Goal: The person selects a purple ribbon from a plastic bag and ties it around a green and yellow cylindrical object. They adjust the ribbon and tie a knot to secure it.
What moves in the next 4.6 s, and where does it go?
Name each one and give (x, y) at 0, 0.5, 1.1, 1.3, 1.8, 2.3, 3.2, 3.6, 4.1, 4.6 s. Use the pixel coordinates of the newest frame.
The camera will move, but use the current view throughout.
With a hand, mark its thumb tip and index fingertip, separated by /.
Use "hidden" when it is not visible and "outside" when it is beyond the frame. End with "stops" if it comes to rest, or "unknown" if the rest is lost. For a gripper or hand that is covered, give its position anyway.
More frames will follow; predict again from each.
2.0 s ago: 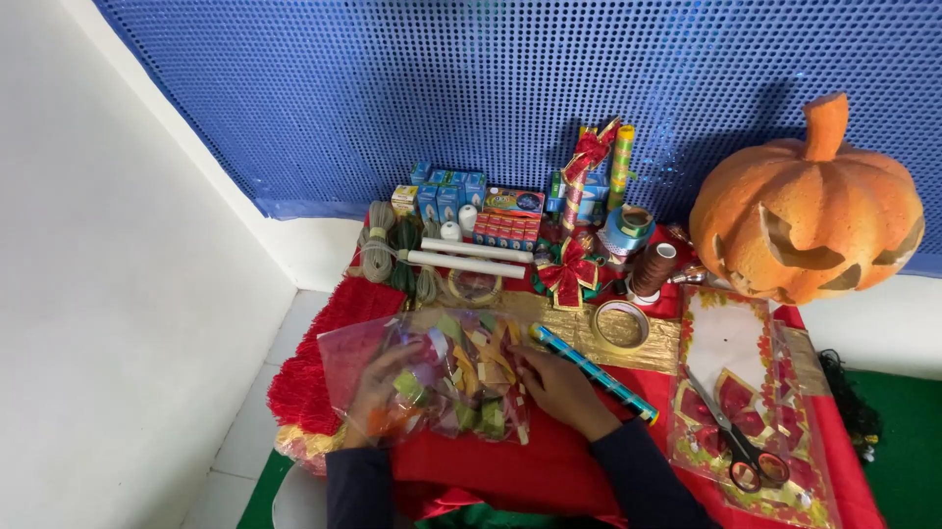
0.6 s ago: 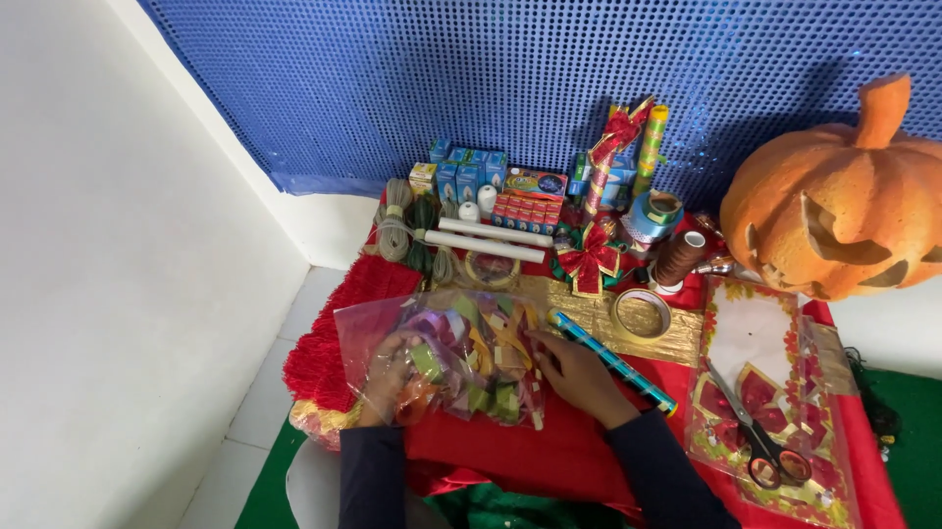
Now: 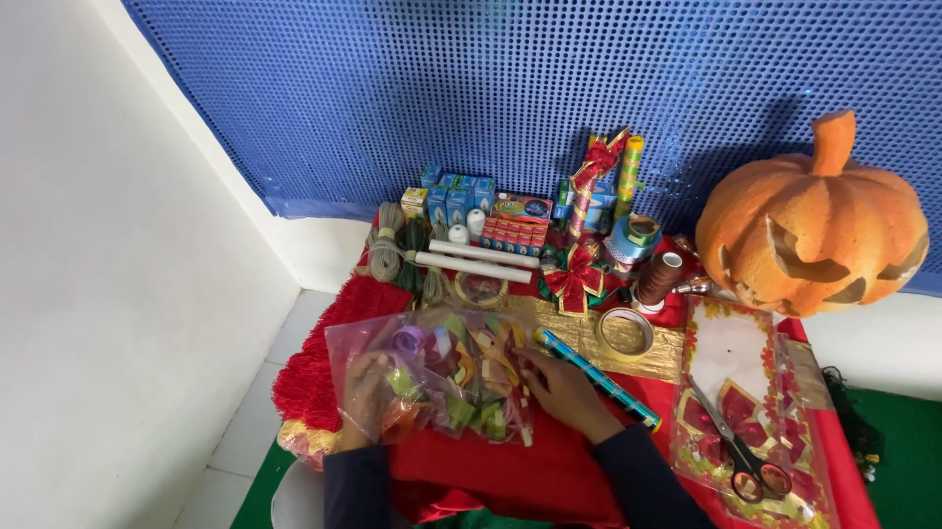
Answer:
purple ribbon: (409, 341) (414, 338) (407, 339) (408, 337) (408, 339) (397, 347) (389, 381) (388, 387) (345, 399) (354, 317)
white and pink ribbon roll: hidden hidden hidden hidden hidden hidden hidden hidden (318, 380) (335, 389)
left hand: (390, 357)/(397, 369) (391, 353)/(399, 361) (388, 358)/(395, 366) (383, 361)/(389, 371) (380, 354)/(385, 365) (362, 358)/(357, 348) (365, 410)/(363, 381) (346, 393)/(362, 385) (279, 386)/(280, 386) (338, 267)/(336, 267)

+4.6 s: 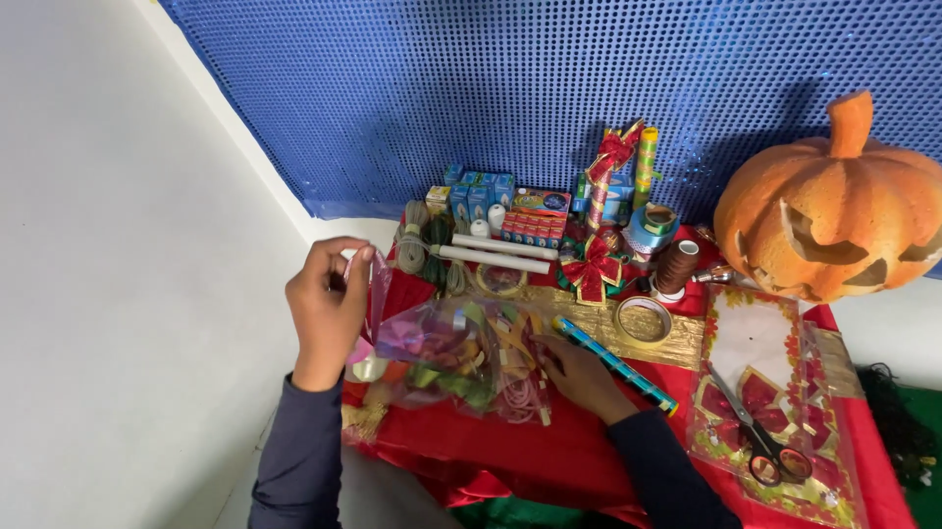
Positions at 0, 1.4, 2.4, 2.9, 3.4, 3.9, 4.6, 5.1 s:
clear plastic bag of ribbons: (459, 359) (430, 358) stops
purple ribbon: (377, 291) (542, 294) (557, 270) (582, 280) (532, 303) (502, 320) (506, 324) (511, 318)
white and pink ribbon roll: (364, 361) (531, 378) (628, 287) (625, 290) (619, 276) (615, 289) stops
left hand: (364, 249)/(362, 249) (560, 257)/(564, 263) (564, 222)/(565, 229) (579, 275)/(580, 279) (573, 282)/(573, 277) (547, 291)/(550, 281) (553, 300)/(557, 289) (555, 302)/(563, 290)
right hand: (543, 357)/(531, 336) (545, 344)/(547, 333) (611, 314)/(653, 284) (623, 305)/(622, 290) (625, 278)/(624, 270) (665, 171)/(674, 158) (657, 163)/(657, 153) (625, 174)/(649, 165)

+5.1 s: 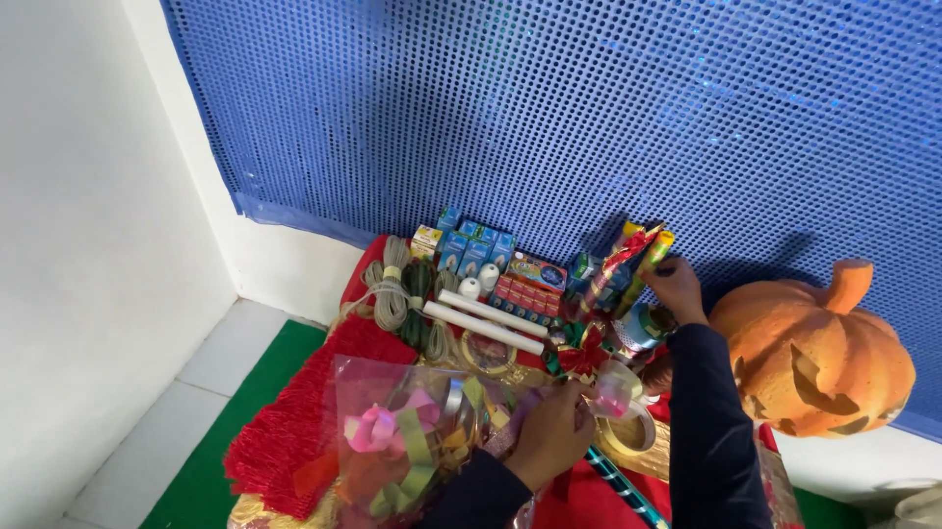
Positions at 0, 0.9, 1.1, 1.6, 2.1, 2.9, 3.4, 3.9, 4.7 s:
purple ribbon: (518, 414) (520, 412) (524, 417) (568, 381) (560, 411) stops
green and yellow striped tube: (646, 269) (693, 260) (743, 255) (640, 427) (631, 431) (624, 436) (620, 433) (622, 440) (628, 438)
left hand: (590, 414)/(595, 398) (588, 414)/(593, 398) (593, 418)/(599, 403) (587, 403)/(580, 378) (627, 434)/(608, 487) (631, 407)/(639, 475) (606, 408)/(637, 462) (609, 447)/(629, 450) (622, 437)/(638, 441)
right hand: (639, 271)/(659, 266) (691, 258)/(713, 252) (752, 252)/(775, 250) (651, 427)/(668, 396) (646, 430)/(649, 418) (652, 435)/(660, 421) (659, 435)/(670, 415) (666, 443)/(685, 417) (672, 444)/(690, 417)

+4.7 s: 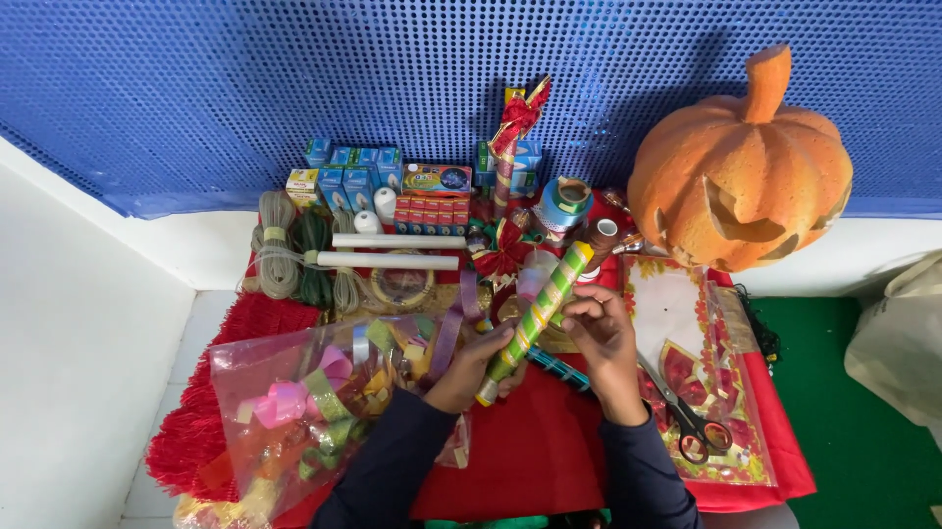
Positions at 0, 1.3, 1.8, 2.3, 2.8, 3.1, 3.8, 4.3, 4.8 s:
green and yellow striped tube: (536, 323) (552, 327) (559, 317) (572, 324) (559, 330) (564, 327) (555, 333) (534, 323) (547, 341)
left hand: (512, 329)/(541, 324) (521, 342)/(545, 329) (523, 345)/(542, 327) (532, 360)/(548, 341) (526, 353)/(547, 338) (527, 356)/(547, 339) (523, 347)/(552, 335) (505, 331)/(547, 324) (533, 344)/(559, 351)
right hand: (563, 321)/(578, 288) (569, 328)/(612, 292) (565, 328)/(617, 293) (576, 334)/(611, 289) (585, 330)/(605, 285) (571, 330)/(609, 285) (581, 331)/(601, 280) (622, 367)/(635, 342) (716, 399)/(714, 388)

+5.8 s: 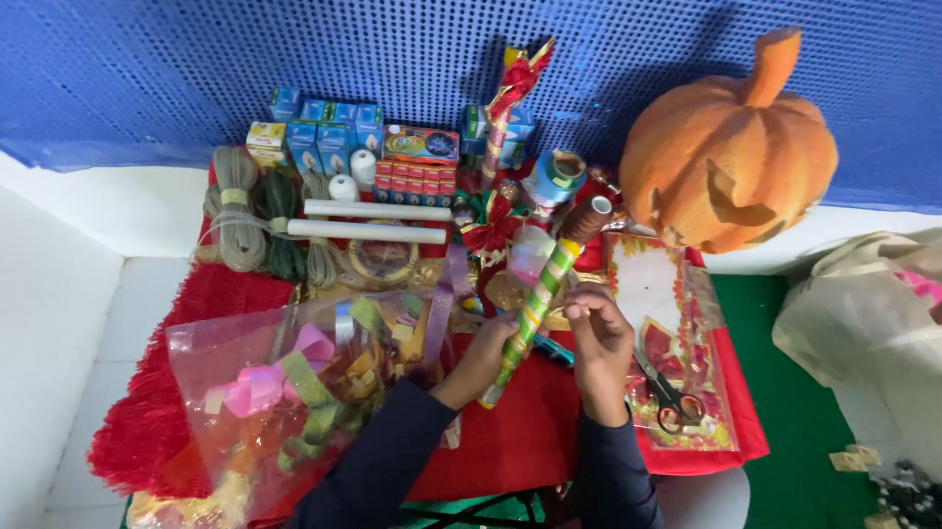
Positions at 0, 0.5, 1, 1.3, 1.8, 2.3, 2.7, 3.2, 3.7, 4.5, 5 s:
green and yellow striped tube: (530, 322) (532, 315) (531, 314) (530, 315) (526, 311) (531, 311) (534, 316) (534, 317) (541, 325) (379, 278) (367, 271)
left hand: (523, 319)/(540, 318) (528, 325)/(534, 315) (536, 318)/(535, 335) (546, 329)/(527, 346) (537, 320)/(526, 342) (537, 322)/(530, 344) (541, 320)/(535, 343) (522, 316)/(531, 346) (530, 319)/(537, 354) (346, 275)/(397, 278) (339, 267)/(385, 266)
right hand: (572, 306)/(570, 306) (547, 313)/(553, 312) (545, 315)/(555, 314) (545, 314)/(553, 314) (548, 309)/(547, 305) (537, 322)/(583, 260) (543, 318)/(587, 260) (543, 321)/(580, 258) (551, 312)/(596, 245) (518, 310)/(517, 295) (439, 335)/(436, 317)

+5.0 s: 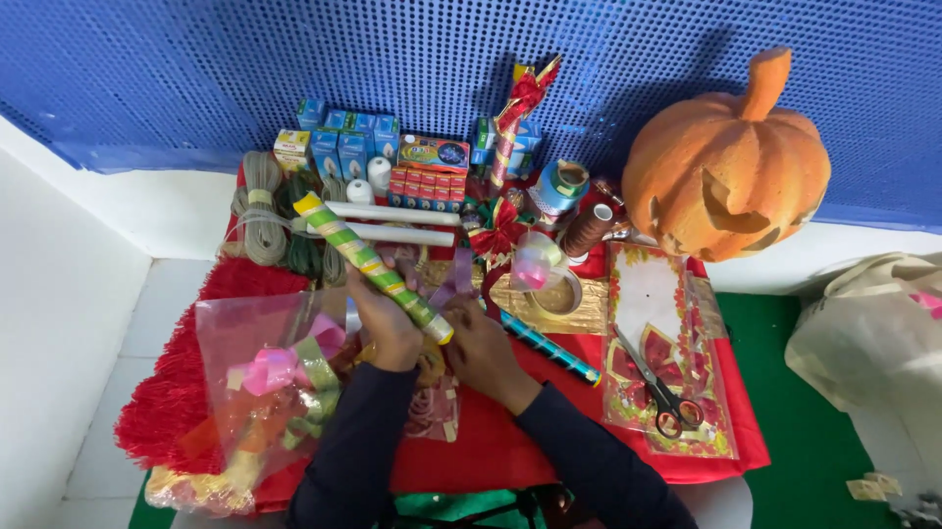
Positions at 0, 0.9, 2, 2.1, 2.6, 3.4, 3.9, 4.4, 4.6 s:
purple ribbon: (453, 282) (546, 325) (505, 367) (504, 366) (508, 364) (508, 361) stops
green and yellow striped tube: (374, 269) (446, 294) (461, 290) (469, 290) (479, 299) (478, 305) (464, 289) stops
left hand: (348, 264)/(390, 266) (454, 256)/(457, 288) (496, 313)/(475, 312) (498, 318)/(480, 318) (513, 324)/(496, 322) (514, 317)/(497, 314) (506, 308)/(487, 301) (501, 302)/(483, 301) (500, 299)/(483, 301)
right hand: (439, 333)/(437, 316) (567, 296)/(562, 284) (507, 303)/(492, 294) (506, 305)/(500, 294) (517, 293)/(510, 291) (519, 306)/(515, 314) (533, 293)/(516, 277) (504, 301)/(503, 296) (504, 299)/(505, 296)

